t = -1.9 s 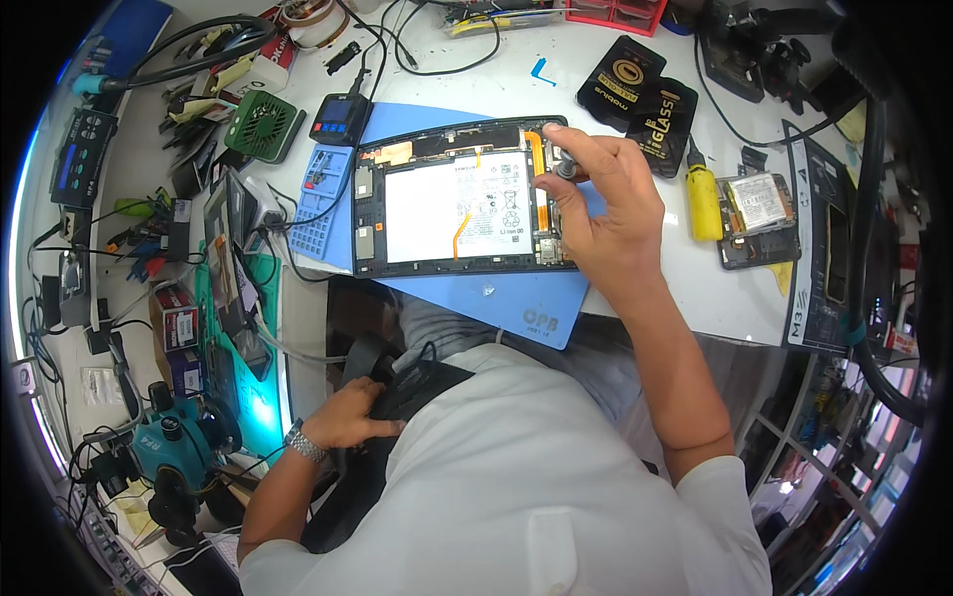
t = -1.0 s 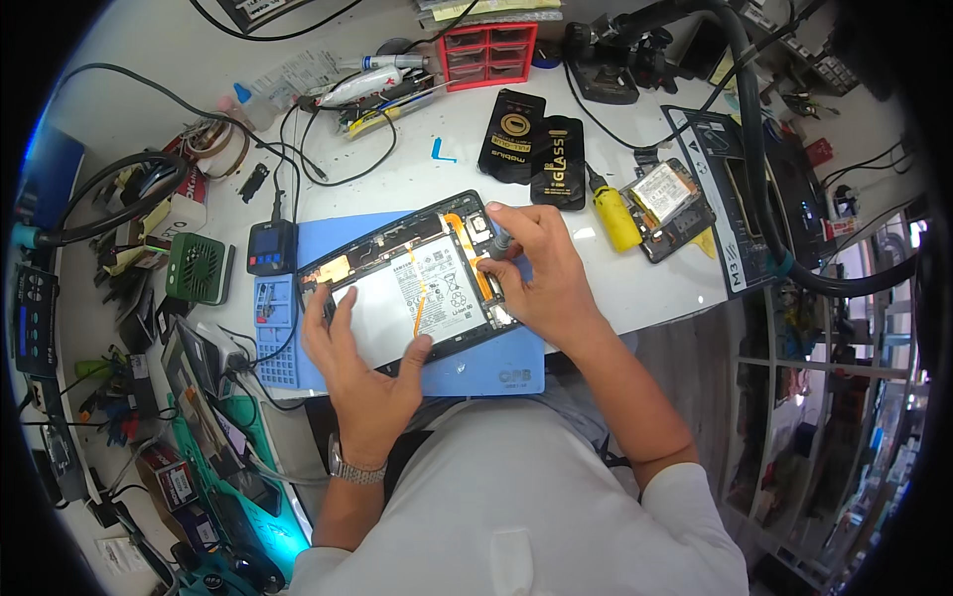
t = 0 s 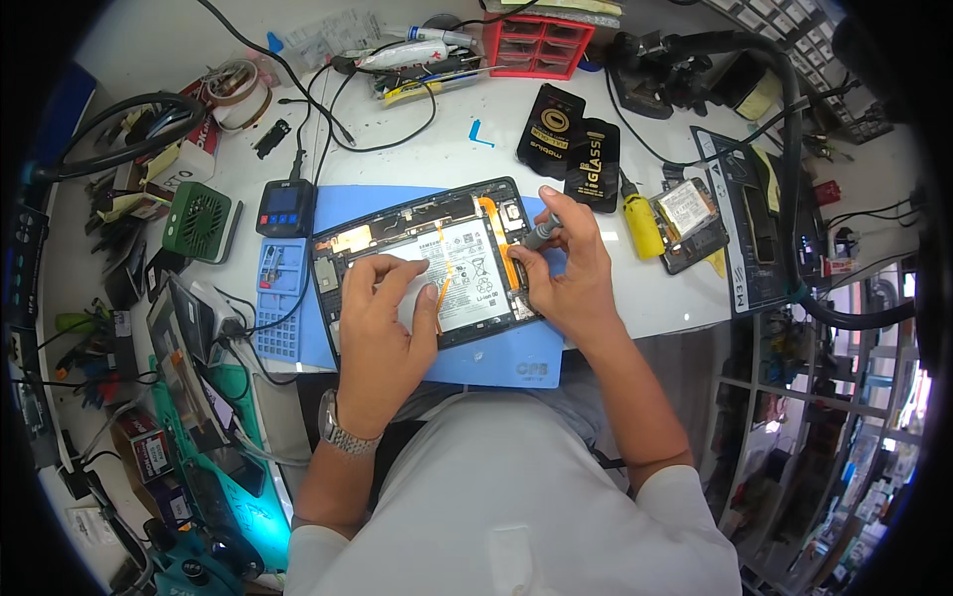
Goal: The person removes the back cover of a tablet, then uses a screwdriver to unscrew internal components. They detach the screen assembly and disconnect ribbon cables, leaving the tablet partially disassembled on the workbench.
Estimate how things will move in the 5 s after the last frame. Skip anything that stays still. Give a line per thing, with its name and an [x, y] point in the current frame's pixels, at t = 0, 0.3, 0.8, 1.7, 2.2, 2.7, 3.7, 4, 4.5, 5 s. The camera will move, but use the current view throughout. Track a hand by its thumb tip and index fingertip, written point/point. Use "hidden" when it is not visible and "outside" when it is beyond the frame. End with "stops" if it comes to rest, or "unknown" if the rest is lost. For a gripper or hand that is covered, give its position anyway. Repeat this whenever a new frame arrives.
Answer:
grey precision screwdriver: [538, 235] [566, 226] [572, 229] [548, 235] [544, 235] [543, 234] [558, 235] [565, 232] [548, 209] [525, 224]
left hand: [425, 291]/[418, 266] [507, 273]/[504, 250] [501, 269]/[498, 264] [503, 272]/[500, 266] [498, 269]/[492, 264] [497, 269]/[492, 266] [501, 267]/[499, 260] [503, 260]/[505, 254] [421, 249]/[419, 248] [275, 261]/[272, 257]
right hand: [523, 251]/[541, 191] [540, 248]/[582, 185] [553, 246]/[583, 191] [552, 241]/[540, 204] [537, 251]/[538, 197] [533, 250]/[548, 192] [538, 250]/[566, 196] [538, 252]/[586, 186] [527, 227]/[557, 168] [507, 237]/[514, 193]

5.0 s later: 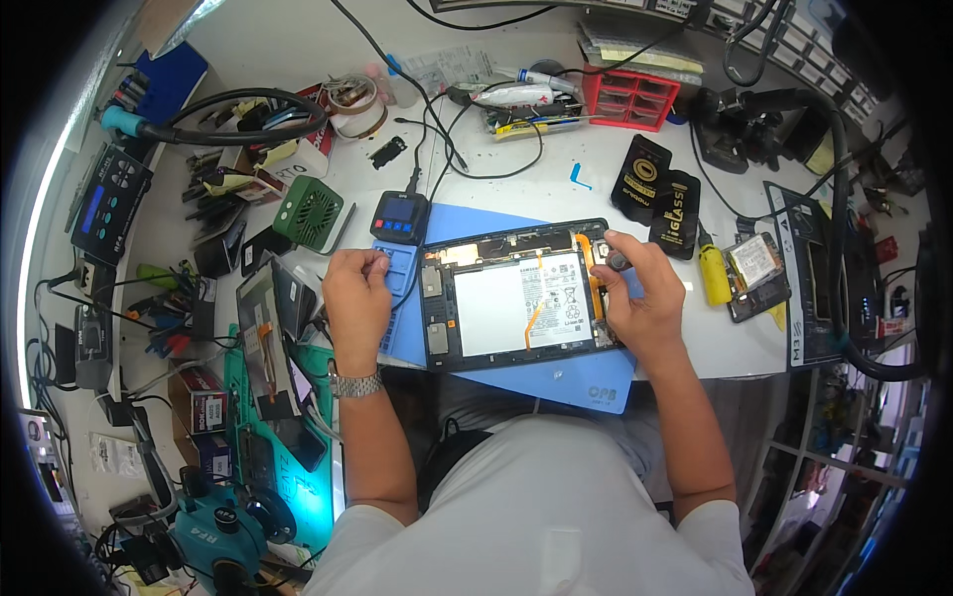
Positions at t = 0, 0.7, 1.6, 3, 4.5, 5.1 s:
grey precision screwdriver: [615, 261] [617, 253] [626, 252] [627, 251] [642, 238] [624, 241]
left hand: [382, 261]/[379, 258] [392, 263]/[392, 254] [580, 280]/[582, 262] [594, 279]/[599, 270] [614, 278]/[604, 269] [582, 262]/[583, 251]
right hand: [598, 271]/[609, 232] [609, 276]/[609, 216] [609, 271]/[630, 216] [622, 261]/[623, 216] [634, 266]/[638, 206] [621, 268]/[620, 210]

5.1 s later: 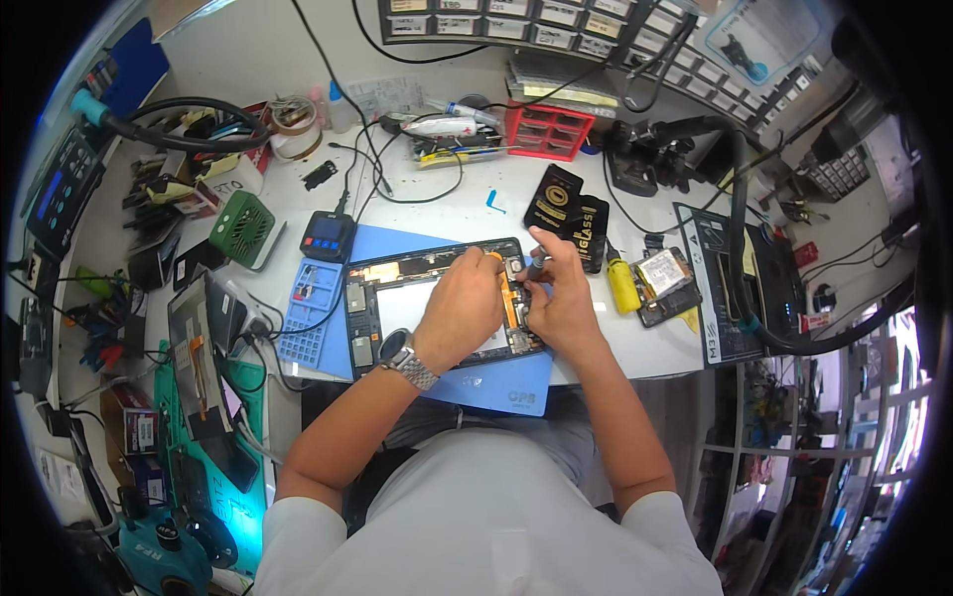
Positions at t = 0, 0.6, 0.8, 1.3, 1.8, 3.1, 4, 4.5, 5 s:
opened tablet with white battery: [442, 308] [442, 308] [442, 308] [442, 308] [442, 308] [442, 308] [442, 308] [442, 315] [449, 336]
grey precision screwdriver: [536, 259] [551, 267] [554, 265] [544, 266] [528, 270] [558, 285] [561, 289] [491, 233] [531, 267]
left hand: [497, 280]/[498, 270] [511, 290]/[510, 279] [520, 293]/[517, 282] [441, 268]/[440, 262] [309, 278]/[304, 271] [441, 281]/[436, 274] [297, 273]/[295, 261] [463, 418]/[449, 413] [465, 405]/[446, 405]
right hand: [534, 285]/[533, 230] [540, 285]/[560, 231] [541, 282]/[573, 227] [534, 287]/[555, 231] [522, 291]/[525, 238] [541, 302]/[571, 249] [544, 303]/[574, 253] [495, 251]/[495, 227] [533, 284]/[541, 279]

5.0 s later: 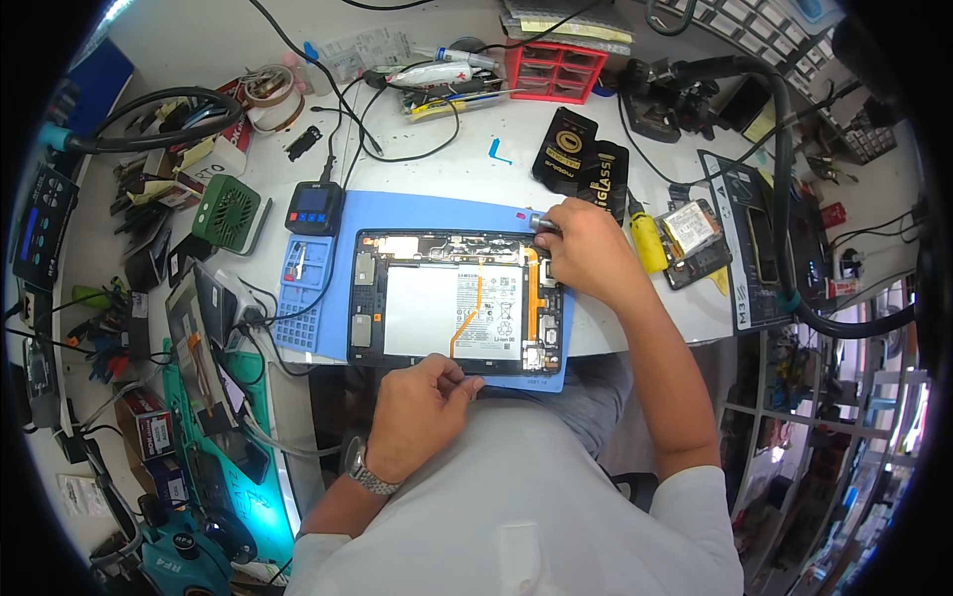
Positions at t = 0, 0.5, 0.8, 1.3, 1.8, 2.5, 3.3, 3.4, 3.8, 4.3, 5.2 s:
opened tablet with white battery: [456, 302] [479, 293] [485, 242] stops
grey precision screwdriver: [542, 222] [597, 272] [582, 284] [584, 302] [560, 317] [545, 363] [577, 321] [576, 322] [551, 332] [552, 329] [555, 323]
left hand: [475, 381]/[455, 381] [452, 347]/[438, 342] [455, 328]/[437, 294] [461, 359]/[454, 346] [464, 359]/[457, 354] [463, 359]/[456, 354] [462, 358]/[455, 356] [462, 358]/[455, 356] [462, 359]/[454, 356] [460, 360]/[451, 358] [455, 361]/[447, 362]
right hand: [545, 240]/[554, 234] [589, 288]/[603, 291] [575, 291]/[584, 293] [571, 307]/[587, 278] [540, 329]/[570, 284] [528, 373]/[536, 368] [557, 328]/[595, 290] [557, 330]/[593, 291] [535, 340]/[557, 314] [532, 339]/[541, 316] [544, 330]/[566, 291]

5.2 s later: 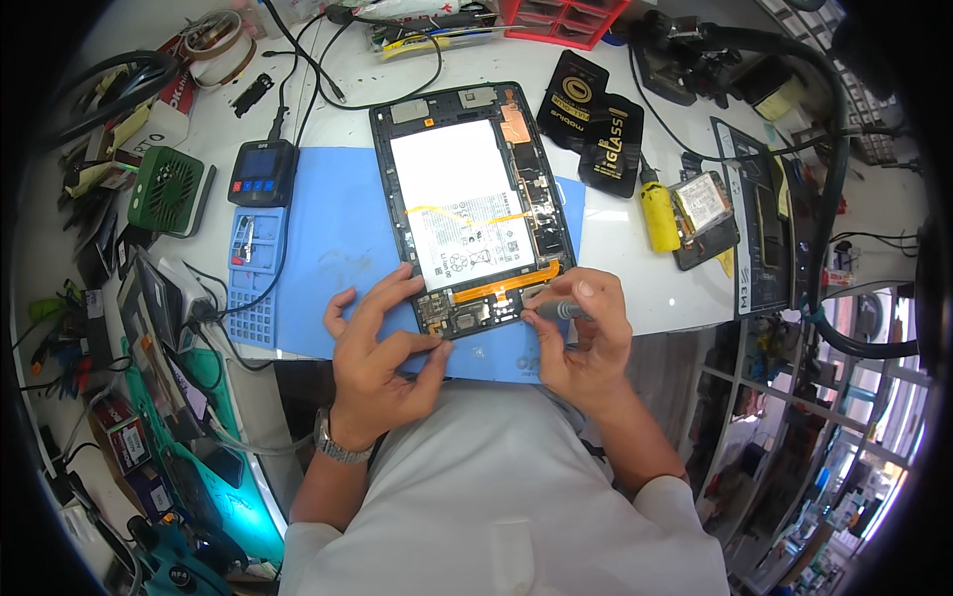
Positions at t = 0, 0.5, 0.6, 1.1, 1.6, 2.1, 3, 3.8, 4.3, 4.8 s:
grey precision screwdriver: [555, 310] [624, 230] [617, 224] [600, 226] [595, 217] [597, 230] stops
thin metal tweezers: hidden hidden hidden hidden hidden hidden [658, 107] [619, 281] [613, 276] [598, 252]
left hand: [437, 348]/[428, 352] [434, 347]/[426, 349] [434, 346]/[424, 347] [422, 338]/[416, 334] [431, 338]/[426, 334] [443, 336]/[433, 325] [437, 340]/[428, 331] stops
right hand: [540, 313]/[577, 280] [598, 254]/[652, 192] [603, 252]/[630, 196] [601, 248]/[612, 235] [595, 242]/[599, 235] [516, 80]/[510, 59] [639, 167]/[619, 163] [557, 305]/[533, 293] [547, 299]/[527, 292] [532, 297]/[520, 295]

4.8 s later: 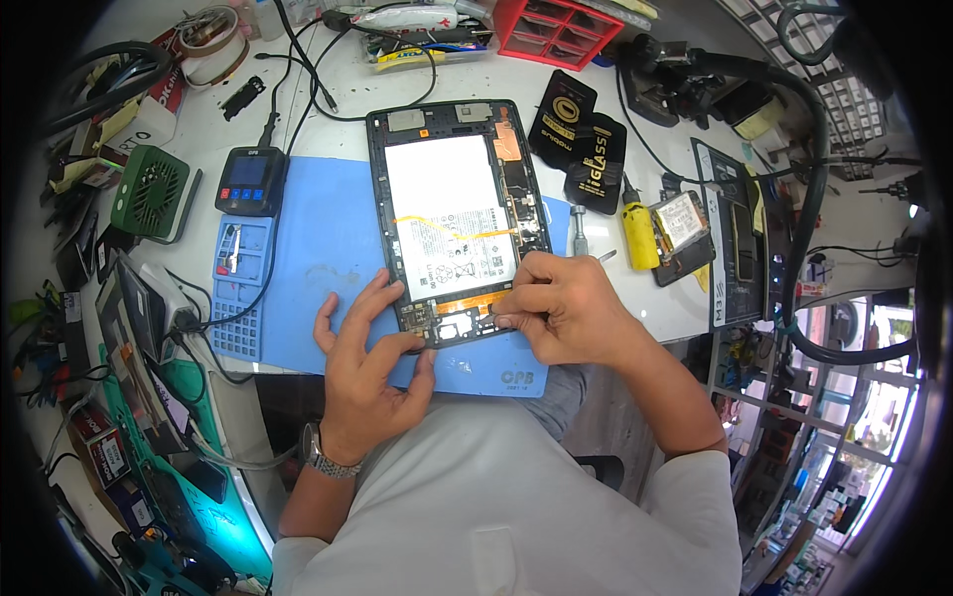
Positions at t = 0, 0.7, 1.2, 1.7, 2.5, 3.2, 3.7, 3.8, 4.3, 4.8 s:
thin metal tweezers: [581, 270] [522, 319] [521, 328] [521, 336] hidden hidden [535, 300] [536, 315] [550, 330] [544, 329]
right hand: [516, 313]/[505, 311] [537, 336]/[511, 325] [537, 338]/[519, 327] [516, 359]/[506, 335] [514, 375]/[502, 327] [531, 326]/[530, 284] [535, 329]/[526, 297] [527, 341]/[513, 308] [522, 356]/[501, 314] [521, 354]/[503, 307]

